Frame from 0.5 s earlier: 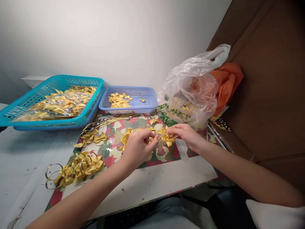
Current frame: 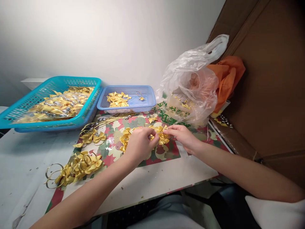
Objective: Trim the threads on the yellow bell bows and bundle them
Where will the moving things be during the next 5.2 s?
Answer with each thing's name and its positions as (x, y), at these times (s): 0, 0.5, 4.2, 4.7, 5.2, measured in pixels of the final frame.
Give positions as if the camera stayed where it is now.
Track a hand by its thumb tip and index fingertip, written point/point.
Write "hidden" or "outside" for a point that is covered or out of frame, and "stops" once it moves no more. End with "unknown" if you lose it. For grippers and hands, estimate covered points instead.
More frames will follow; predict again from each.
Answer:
small bunch of yellow bell bows: (91, 137) (91, 137) (88, 138) (91, 128) (154, 127)
large bundle of yellow bell bows: (139, 139) (140, 139) hidden (147, 149) (142, 144)
right hand: (162, 131)/(165, 134) (159, 133)/(161, 136) (91, 131)/(91, 132) (94, 123)/(93, 119) (152, 118)/(160, 114)

